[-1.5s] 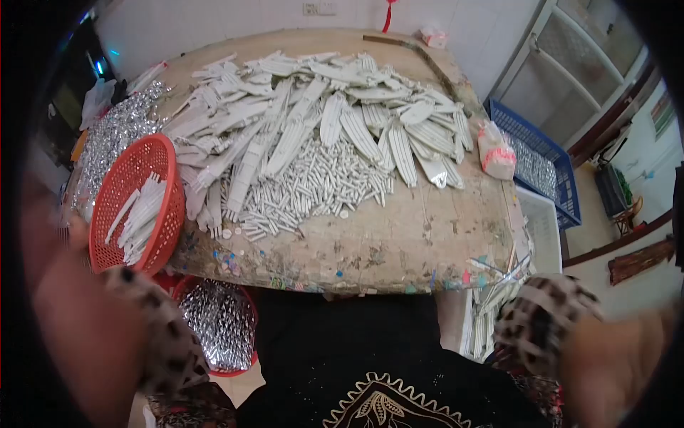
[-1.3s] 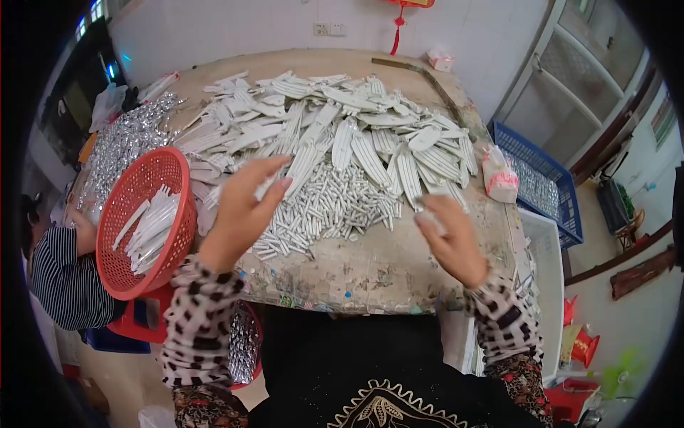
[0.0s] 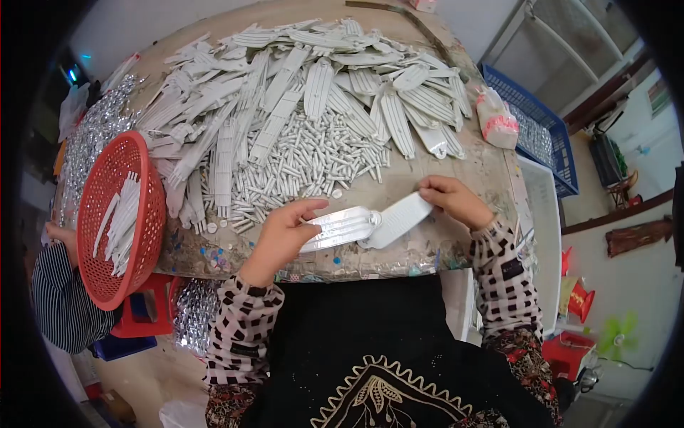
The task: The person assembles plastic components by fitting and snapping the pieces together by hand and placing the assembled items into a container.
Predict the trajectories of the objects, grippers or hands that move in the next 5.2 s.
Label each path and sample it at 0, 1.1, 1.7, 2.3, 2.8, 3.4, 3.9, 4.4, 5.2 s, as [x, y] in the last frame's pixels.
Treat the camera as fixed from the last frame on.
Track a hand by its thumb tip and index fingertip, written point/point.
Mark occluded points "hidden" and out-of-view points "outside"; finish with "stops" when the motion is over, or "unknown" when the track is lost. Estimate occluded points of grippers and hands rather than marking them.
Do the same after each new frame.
white oval plastic plate: [401, 219] [382, 245] [381, 204] [409, 191] [402, 226] [358, 228] [355, 234] [348, 243] [383, 267]
long white pronged plastic strip: [224, 168] [224, 168] [224, 147] [260, 206] [317, 221] [331, 240] [325, 247] [332, 256] [369, 252]
right hand: [422, 194]/[417, 195] [566, 277]/[603, 58] [390, 198]/[413, 187] [409, 203]/[423, 179] [398, 232]/[396, 189] [360, 263]/[361, 214] [360, 273]/[358, 218] [351, 280]/[349, 229] [404, 253]/[399, 229]

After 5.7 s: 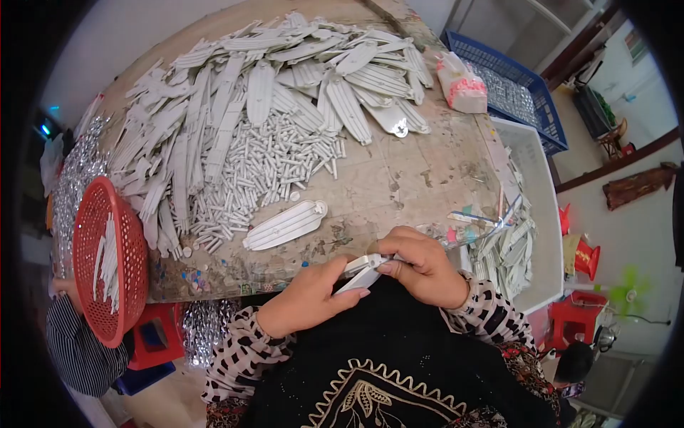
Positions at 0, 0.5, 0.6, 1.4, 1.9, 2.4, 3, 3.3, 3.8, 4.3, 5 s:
white oval plastic plate: [359, 278] [308, 249] [306, 247] [315, 242] [311, 243] [316, 244] [340, 231] [472, 196] [605, 182] [496, 188] [349, 240]
long white pronged plastic strip: [354, 265] [300, 243] [298, 240] [309, 236] [306, 237] [311, 239] [341, 246] [472, 202] [602, 188] [496, 194] [353, 248]
left hand: [361, 293]/[357, 263] [309, 266]/[298, 255] [303, 263]/[292, 256] [307, 262]/[295, 252] [306, 261]/[295, 250] [309, 264]/[298, 254] [344, 219]/[347, 199] [385, 244]/[387, 231] [375, 253]/[382, 245] [371, 253]/[382, 247] [324, 266]/[340, 250]
right hand: [379, 270]/[372, 255] [342, 167]/[346, 153] [336, 164]/[340, 153] [326, 215]/[328, 207] [323, 234]/[321, 226] [333, 242]/[325, 227] [346, 274]/[332, 260] [469, 247]/[470, 237] [568, 229]/[561, 222] [511, 235]/[516, 229] [377, 275]/[358, 267]

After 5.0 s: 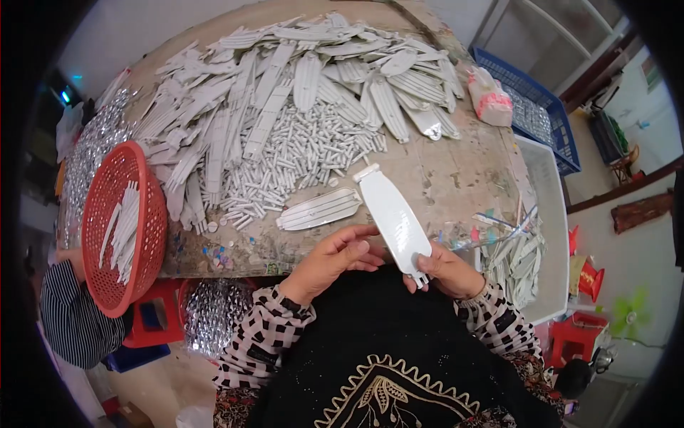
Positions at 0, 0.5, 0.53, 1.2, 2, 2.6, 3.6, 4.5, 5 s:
white oval plastic plate: [393, 221] [130, 218] [115, 218] hidden hidden hidden hidden hidden hidden
long white pronged plastic strip: [397, 229] [134, 222] [119, 222] hidden hidden hidden hidden hidden hidden
white oval plastic plate: [320, 210] [320, 210] [320, 210] [321, 213] [324, 246] [364, 279] [371, 217] [352, 226] [343, 238]
long white pronged plastic strip: [217, 158] [217, 158] [217, 158] [217, 158] [217, 158] [217, 158] [329, 252] [325, 243] [326, 254]
left hand: [367, 245]/[380, 233] [140, 237]/[134, 216] [121, 233]/[116, 216] [296, 242]/[293, 212] [309, 234]/[327, 230] [321, 270]/[333, 256] [322, 265]/[332, 227] [309, 210]/[324, 185] [319, 226]/[323, 196]
right hand: [418, 254]/[397, 249] [386, 242]/[377, 240] [386, 243]/[378, 241] [353, 201]/[353, 187] [345, 232]/[349, 219] [347, 272]/[338, 272] [372, 242]/[352, 197] [362, 267]/[356, 217] [355, 281]/[347, 227]

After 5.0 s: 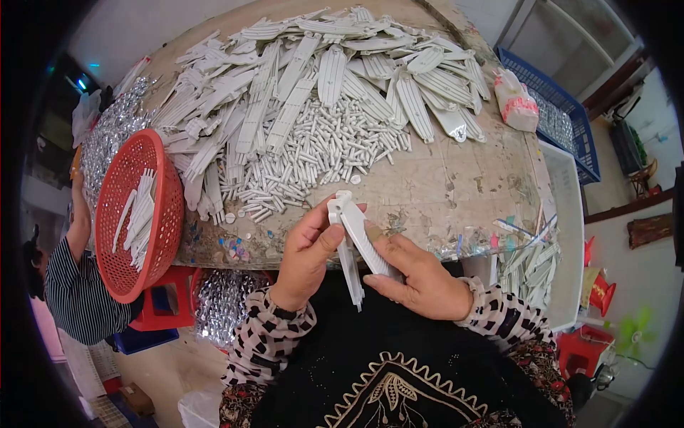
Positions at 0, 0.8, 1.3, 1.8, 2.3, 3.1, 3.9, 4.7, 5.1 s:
white oval plastic plate: [363, 238] [387, 262] [341, 225] [349, 223] [351, 222] [350, 227] [348, 223] [601, 222] [612, 224]
long white pronged plastic strip: [346, 255] [380, 251] [334, 218] [344, 216] [346, 214] [345, 220] [345, 220] [599, 226] [609, 228]
small white plastic pin: hidden hidden hidden [374, 174] [367, 195] hidden hidden hidden hidden
left hand: [341, 227]/[345, 195] [385, 280]/[386, 238] [345, 246]/[336, 235] [337, 242]/[331, 228] [340, 238]/[331, 228] [338, 242]/[331, 234] [343, 243]/[338, 228] [399, 218]/[407, 215] [396, 216]/[408, 219]
right hand: [373, 283]/[369, 229] [401, 252]/[402, 236] [365, 175]/[364, 167] [372, 183]/[372, 175] [368, 195]/[368, 187] [365, 202]/[364, 195] [357, 176]/[356, 181] [571, 242]/[580, 229] [576, 253]/[578, 245]

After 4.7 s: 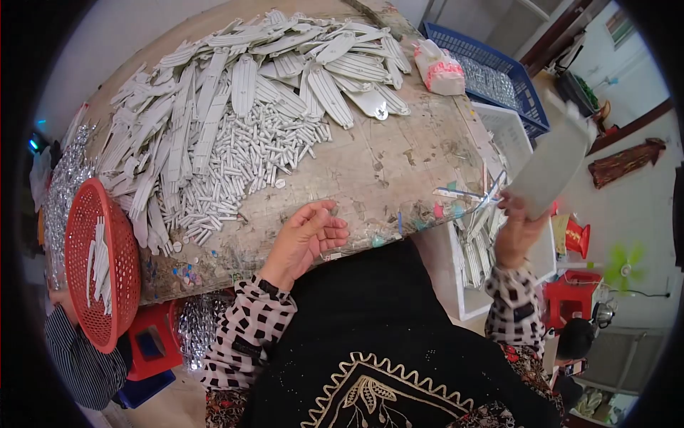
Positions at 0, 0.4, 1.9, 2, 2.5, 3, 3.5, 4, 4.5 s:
white oval plastic plate: [548, 166] [563, 165] hidden hidden hidden hidden hidden hidden hidden
long white pronged plastic strip: [545, 170] [559, 170] hidden hidden hidden hidden hidden hidden hidden
long white pronged plastic strip: [210, 131] [210, 131] [210, 131] [210, 131] [205, 138] [287, 203] [289, 245] [299, 206] [298, 212]
left hand: [324, 209]/[334, 205] [321, 208]/[337, 208] [80, 275]/[68, 262] [122, 264]/[113, 248] [182, 251]/[179, 238] [260, 225]/[263, 208] [248, 233]/[247, 223] [150, 232]/[142, 222] [148, 224]/[131, 209]
right hand: [518, 194]/[526, 178] [528, 204]/[529, 195] [261, 214]/[261, 206] [234, 189]/[232, 183] [216, 155]/[203, 149] [304, 217]/[291, 199] [287, 235]/[272, 235] [310, 227]/[307, 202] [309, 235]/[306, 203]

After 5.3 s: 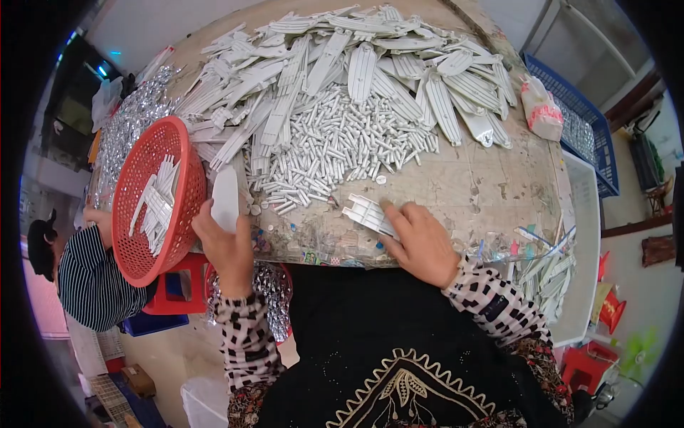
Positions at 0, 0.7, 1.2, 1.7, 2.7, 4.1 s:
long white pronged plastic strip: [375, 217] [404, 224] [404, 224] [381, 245] [369, 247] [366, 264]
white oval plastic plate: [226, 199] [354, 228] [415, 216] [419, 227] [389, 234] [384, 256]
left hand: [238, 218]/[209, 201] [317, 240]/[357, 231] [365, 245]/[370, 233] [336, 216]/[365, 190] [357, 233]/[364, 191] [374, 262]/[370, 213]
right hand: [387, 241]/[388, 209] [370, 237]/[348, 219] [427, 228]/[431, 203] [409, 252]/[382, 250] [390, 277]/[388, 216] [386, 297]/[388, 234]

